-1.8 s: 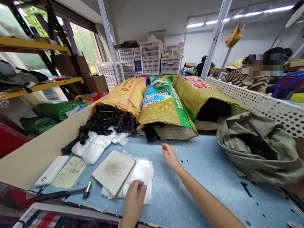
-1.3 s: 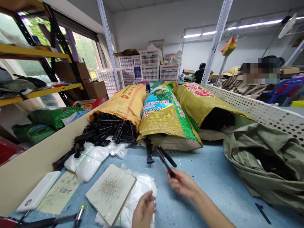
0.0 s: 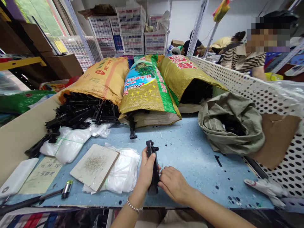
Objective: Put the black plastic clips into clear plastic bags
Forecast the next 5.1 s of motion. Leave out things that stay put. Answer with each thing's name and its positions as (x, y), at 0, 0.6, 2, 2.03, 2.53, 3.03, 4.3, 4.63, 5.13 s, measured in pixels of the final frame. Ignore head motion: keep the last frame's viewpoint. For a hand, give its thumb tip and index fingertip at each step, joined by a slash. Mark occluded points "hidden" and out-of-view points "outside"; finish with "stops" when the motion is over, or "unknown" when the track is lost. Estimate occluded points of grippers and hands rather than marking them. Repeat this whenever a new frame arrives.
green and yellow woven sack: (146, 92) (146, 92) (143, 89) (142, 88) (146, 93) stops
bunch of black plastic clips: (152, 166) (174, 181) stops
bunch of black plastic clips: hidden (132, 136) hidden hidden hidden hidden (163, 182) stops
bunch of black plastic clips: hidden hidden hidden hidden hidden (144, 149) (152, 177) (158, 180) (158, 180)
bunch of black plastic clips: hidden hidden hidden hidden hidden hidden hidden (145, 148) (151, 173)
left hand: (152, 154)/(148, 150) (139, 158)/(135, 153) unknown
right hand: (160, 186)/(162, 187) (136, 144)/(135, 141) (156, 87)/(154, 93) (155, 87)/(155, 93) (149, 117)/(149, 111) (155, 168)/(151, 153) (164, 121)/(167, 118) (161, 164)/(156, 153) (157, 150)/(159, 156)

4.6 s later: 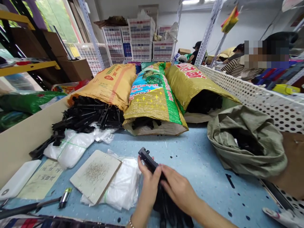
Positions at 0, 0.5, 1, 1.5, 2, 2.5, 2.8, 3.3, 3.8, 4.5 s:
bunch of black plastic clips: (184, 215) (184, 215) (184, 215) (184, 215) (184, 215) (184, 215) (184, 215) (194, 196) (203, 190) (203, 190)
bunch of black plastic clips: (172, 214) (172, 214) (172, 214) (172, 214) (172, 214) (172, 214) (172, 214) (185, 195) (191, 193) (191, 193)
bunch of black plastic clips: (152, 166) (159, 200) (141, 186) (148, 185) (159, 211) stops
bunch of black plastic clips: hidden hidden hidden hidden (156, 167) (154, 185) (153, 196) (156, 198) (153, 215) (145, 188)
left hand: (156, 168)/(142, 156) (160, 178)/(153, 167) (142, 175)/(139, 166) (148, 187)/(147, 174) (152, 163)/(154, 157) unknown
right hand: (166, 179)/(161, 166) (162, 163)/(163, 169) (158, 148)/(158, 152) (150, 128)/(152, 128) (166, 176)/(164, 174) (164, 173)/(164, 180) (162, 226)/(162, 218) (184, 197)/(179, 186) outside/(163, 208) (146, 213)/(144, 203)

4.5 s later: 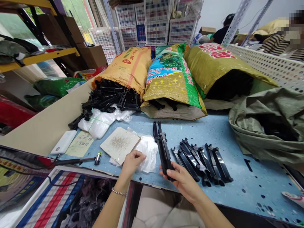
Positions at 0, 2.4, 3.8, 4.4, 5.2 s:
bunch of black plastic clips: (184, 162) (183, 169) (159, 152) (152, 142) (153, 171)
right hand: (167, 172)/(163, 167) (193, 176)/(186, 165) (162, 161)/(160, 160) (152, 149)/(151, 146) (161, 179)/(156, 181)

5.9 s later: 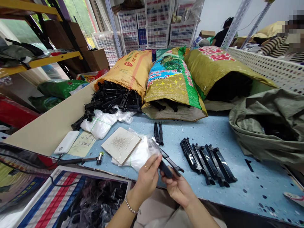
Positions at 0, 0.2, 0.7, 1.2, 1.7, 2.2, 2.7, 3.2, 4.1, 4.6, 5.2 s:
bunch of black plastic clips: (212, 164) (212, 164) (212, 164) (212, 164) (212, 164) (212, 164) (212, 164) (212, 164) (212, 164) (204, 161) (179, 167)
bunch of black plastic clips: (192, 156) (192, 156) (192, 156) (190, 150) (184, 157) (184, 157) (179, 162) (187, 174) (167, 174) (116, 203) hidden
bunch of black plastic clips: (166, 163) (174, 163) (161, 162) hidden hidden hidden hidden hidden hidden hidden hidden
clear plastic bag: (153, 151) (156, 147) (160, 158) hidden hidden hidden hidden hidden hidden hidden hidden
clear plastic bag: hidden hidden hidden hidden (158, 188) (167, 178) (146, 159) (153, 163) (164, 169) (116, 203) hidden
left hand: (154, 170)/(160, 157) (152, 171)/(157, 158) (156, 195)/(170, 180) unknown
right hand: (171, 168)/(166, 168) (174, 172)/(169, 168) (165, 177)/(164, 162) (181, 153)/(180, 144) (164, 174)/(160, 168) (169, 166)/(168, 162) (181, 163)/(181, 157) (186, 177)/(182, 181) (169, 183)/(167, 177) (211, 165)/(208, 157) (181, 171)/(176, 170)

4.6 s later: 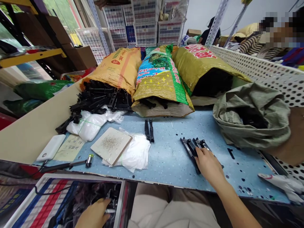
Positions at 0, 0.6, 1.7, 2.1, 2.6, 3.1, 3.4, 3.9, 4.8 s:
bunch of black plastic clips: (206, 148) (206, 148) (206, 148) (206, 148) (206, 148) (206, 154) (196, 154) (151, 154) (157, 166)
bunch of black plastic clips: (192, 153) (167, 160) (156, 152) (152, 149) (153, 160) (104, 205) hidden hidden hidden
clear plastic bag: hidden (139, 153) (140, 153) (139, 153) (150, 156) (104, 205) hidden hidden hidden
left hand: (104, 215)/(112, 204) (136, 154)/(134, 159) (136, 155)/(132, 149) (129, 160)/(136, 157) (151, 183)/(160, 164) (100, 217)/(106, 206) (147, 159)/(146, 156) (143, 153)/(142, 157) (141, 169)/(145, 152)
right hand: (198, 156)/(195, 149) (170, 164)/(166, 164) (157, 157)/(156, 161) (155, 154)/(155, 158) (156, 165)/(154, 169) (208, 155)/(208, 151) (199, 158)/(197, 159) (153, 158)/(149, 158) (159, 169)/(155, 173)

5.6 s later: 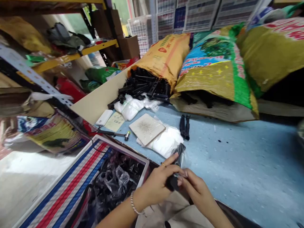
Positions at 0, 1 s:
pair of black plastic clips: (185, 127) (192, 135)
left hand: (178, 186)/(185, 173) (182, 146)/(181, 139)
right hand: (179, 178)/(177, 183) (192, 136)/(185, 138)

